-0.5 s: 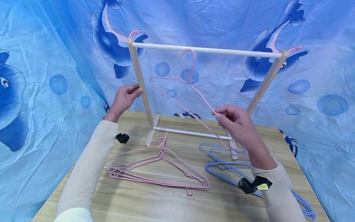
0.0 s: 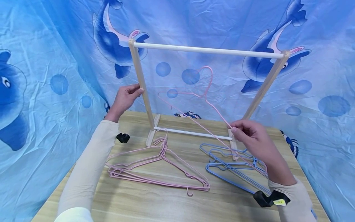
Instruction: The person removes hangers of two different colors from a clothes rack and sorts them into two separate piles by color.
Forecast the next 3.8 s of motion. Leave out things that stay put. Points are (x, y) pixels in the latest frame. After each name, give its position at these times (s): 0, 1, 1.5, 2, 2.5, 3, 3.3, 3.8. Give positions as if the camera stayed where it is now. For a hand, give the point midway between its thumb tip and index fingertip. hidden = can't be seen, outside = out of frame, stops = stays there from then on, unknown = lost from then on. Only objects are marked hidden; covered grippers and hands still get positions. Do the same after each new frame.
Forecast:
pink wire hanger: (205, 112) (188, 147) (170, 151) (164, 155) (163, 157) stops
right hand: (229, 129) (217, 153) (195, 155) (185, 157) (182, 159) (182, 160) (182, 159) (185, 156)

